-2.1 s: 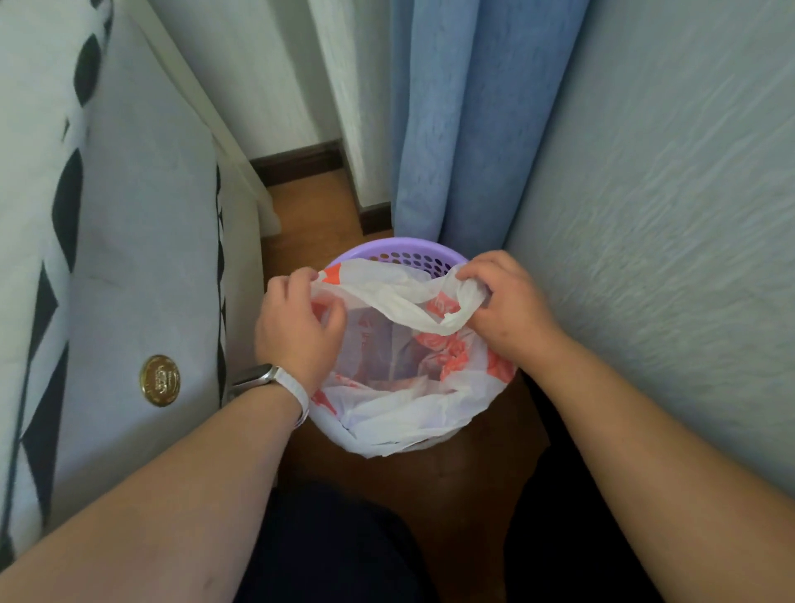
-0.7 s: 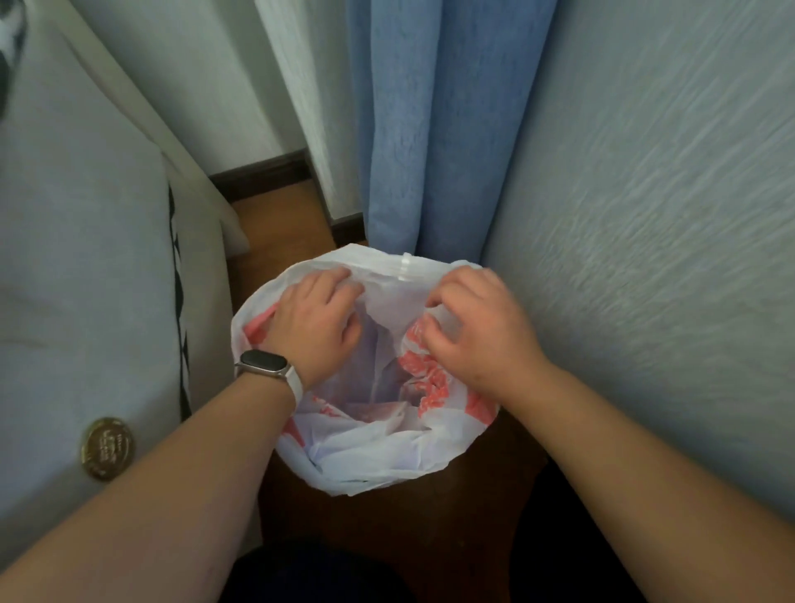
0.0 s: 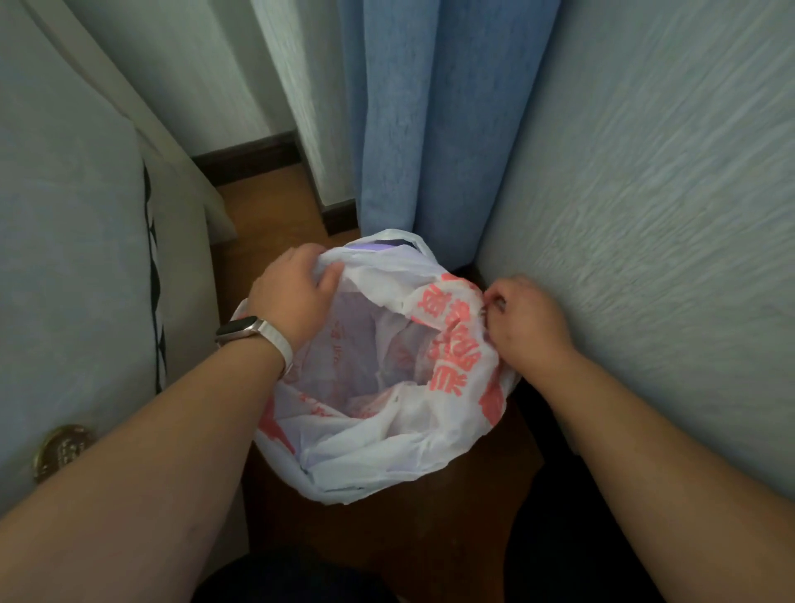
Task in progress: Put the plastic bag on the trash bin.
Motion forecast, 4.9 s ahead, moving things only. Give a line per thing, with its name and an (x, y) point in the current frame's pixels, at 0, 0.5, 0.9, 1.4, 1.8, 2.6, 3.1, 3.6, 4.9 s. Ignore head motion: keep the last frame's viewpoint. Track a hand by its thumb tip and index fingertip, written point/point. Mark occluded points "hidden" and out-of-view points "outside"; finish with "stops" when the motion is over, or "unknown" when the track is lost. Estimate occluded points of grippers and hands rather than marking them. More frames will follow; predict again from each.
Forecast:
white plastic bag with red print: (379, 367) (378, 370) (379, 377) (377, 382) (364, 370) (390, 334) (339, 338) (349, 310) (350, 308)
purple perforated trash bin: (375, 366) (375, 366) (375, 366) (375, 366) (375, 366) (392, 356) (331, 471) (338, 445) (353, 463)
left hand: (336, 257)/(324, 250) (333, 248)/(330, 243) (333, 248)/(331, 243) (318, 283)/(295, 253) (444, 416)/(426, 390) (407, 405)/(399, 387) (309, 311)/(299, 322) (289, 264)/(294, 278) (355, 300)/(373, 258)
right hand: (494, 300)/(487, 300) (444, 266)/(435, 256) (411, 265)/(399, 245) (420, 276)/(428, 262) (454, 333)/(455, 285) (483, 316)/(488, 280) (374, 306)/(387, 294) (396, 267)/(419, 290) (358, 281)/(405, 298)

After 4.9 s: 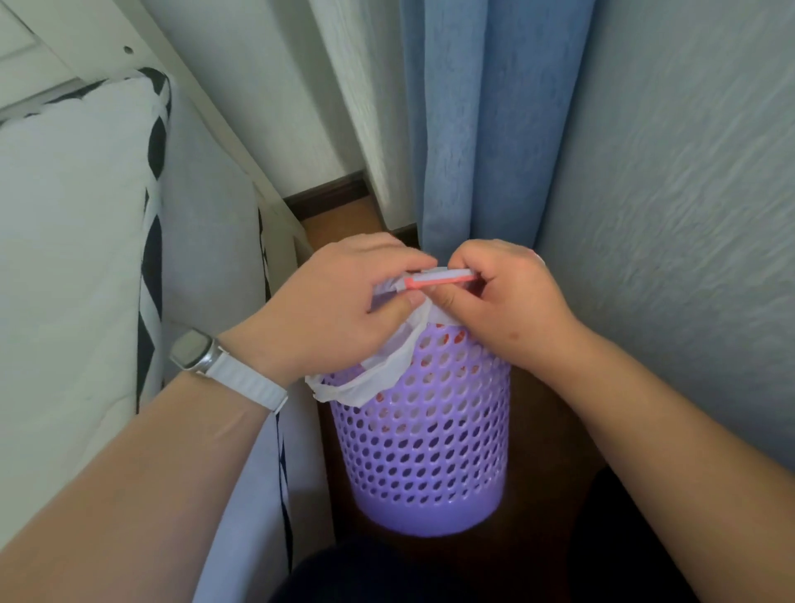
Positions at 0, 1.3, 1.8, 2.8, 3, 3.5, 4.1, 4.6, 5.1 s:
white plastic bag with red print: (420, 296) (418, 275) (423, 284) (429, 278) (428, 270) (426, 284) (424, 269) (425, 272) (419, 288)
purple perforated trash bin: (425, 404) (412, 386) (405, 386) (415, 408) (420, 393) (415, 383) (412, 368) (408, 393) (416, 394)
left hand: (424, 287)/(437, 259) (364, 264)/(386, 264) (400, 287)/(431, 270) (418, 282)/(433, 269) (383, 259)/(396, 256) (411, 276)/(431, 249) (384, 266)/(410, 247) (362, 259)/(398, 267) (403, 261)/(405, 265)
right hand: (425, 276)/(462, 291) (439, 273)/(445, 255) (419, 282)/(439, 286) (424, 275)/(452, 287) (443, 258)/(446, 250) (437, 266)/(468, 285) (459, 243)/(455, 253) (453, 248)/(453, 255) (432, 261)/(432, 260)

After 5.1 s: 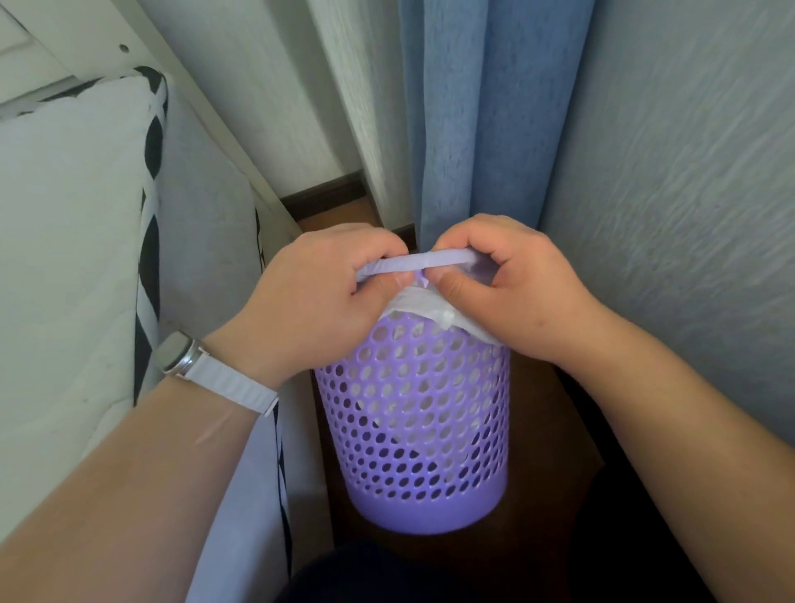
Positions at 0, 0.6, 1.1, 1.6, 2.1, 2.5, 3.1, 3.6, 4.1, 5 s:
white plastic bag with red print: (420, 288) (437, 296) (426, 275) (414, 293) (416, 267) (426, 264) (418, 260) (418, 261) (424, 259) (425, 266)
purple perforated trash bin: (417, 395) (418, 397) (430, 365) (417, 385) (421, 374) (413, 377) (411, 380) (407, 394) (415, 380) (411, 391)
left hand: (405, 262)/(406, 266) (430, 272)/(431, 249) (378, 253)/(383, 263) (394, 269)/(408, 265) (366, 256)/(387, 260) (415, 271)/(424, 257) (372, 250)/(394, 252) (392, 260)/(407, 251) (389, 246)/(391, 259) (407, 259)/(421, 257)
right hand: (433, 262)/(433, 261) (437, 249)/(455, 267) (465, 240)/(470, 242) (420, 268)/(433, 269) (443, 249)/(476, 262) (437, 260)/(456, 280) (442, 250)/(437, 254) (442, 252)/(459, 262) (438, 252)/(441, 244) (431, 265)/(434, 263)

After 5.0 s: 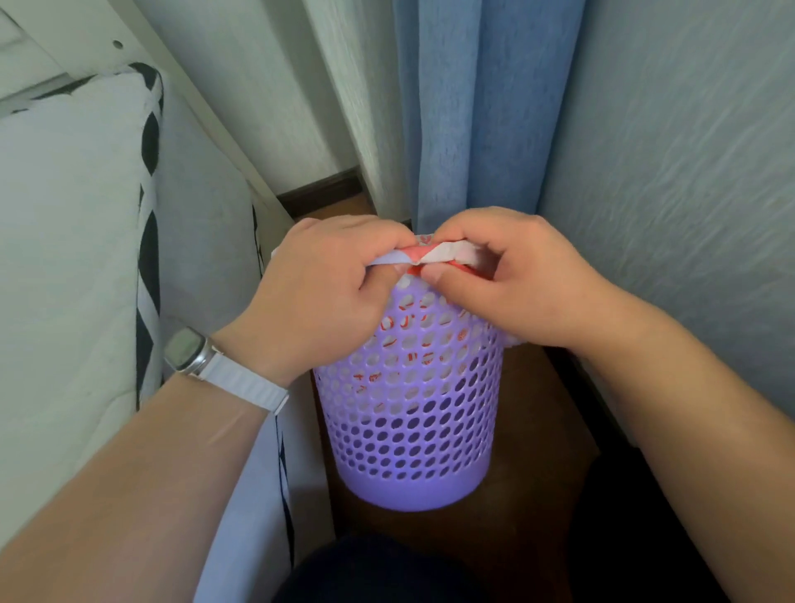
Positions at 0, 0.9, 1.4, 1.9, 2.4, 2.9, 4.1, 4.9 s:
purple perforated trash bin: (410, 380) (415, 392) (423, 363) (423, 381) (408, 387) (420, 364) (430, 369) (430, 357)
left hand: (405, 251)/(418, 249) (426, 258)/(416, 255) (376, 238)/(378, 245) (374, 236)/(383, 238) (395, 242)/(390, 245) (388, 233)/(388, 236) (377, 242)/(389, 237) (355, 235)/(380, 225)
right hand: (428, 256)/(431, 255) (431, 258)/(449, 262) (460, 234)/(460, 223) (455, 225)/(472, 235) (439, 244)/(454, 246) (445, 244)/(451, 232) (454, 234)/(484, 244) (466, 223)/(483, 227)

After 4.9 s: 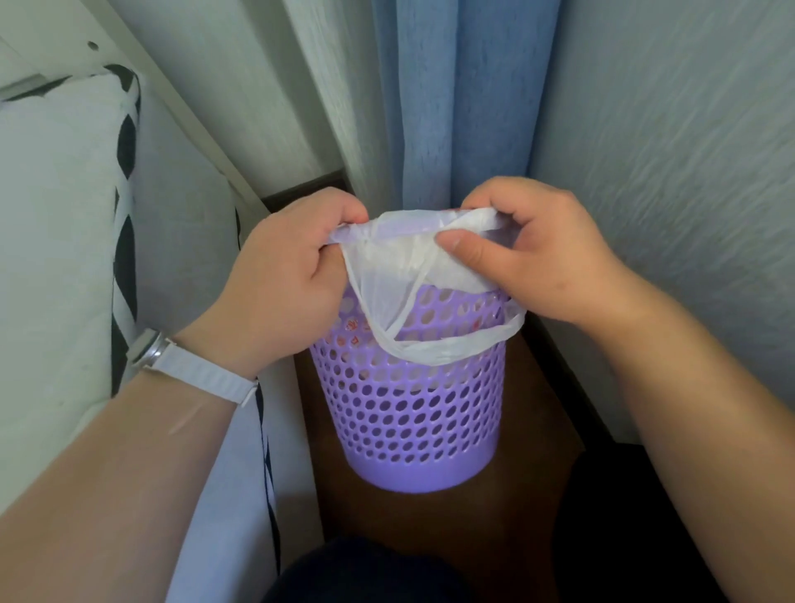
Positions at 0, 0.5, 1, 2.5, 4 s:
white plastic bag with red print: (410, 261) (415, 275) (422, 252) (432, 271) (414, 309)
purple perforated trash bin: (412, 358) (394, 389) (412, 343) (434, 297) (418, 316)
left hand: (336, 238)/(360, 227) (377, 260)/(397, 244) (348, 257)/(371, 241) (445, 341)/(439, 319) (373, 326)/(344, 295)
right hand: (444, 225)/(463, 228) (420, 247)/(451, 259) (460, 225)/(464, 223) (511, 261)/(512, 270) (485, 300)/(493, 277)

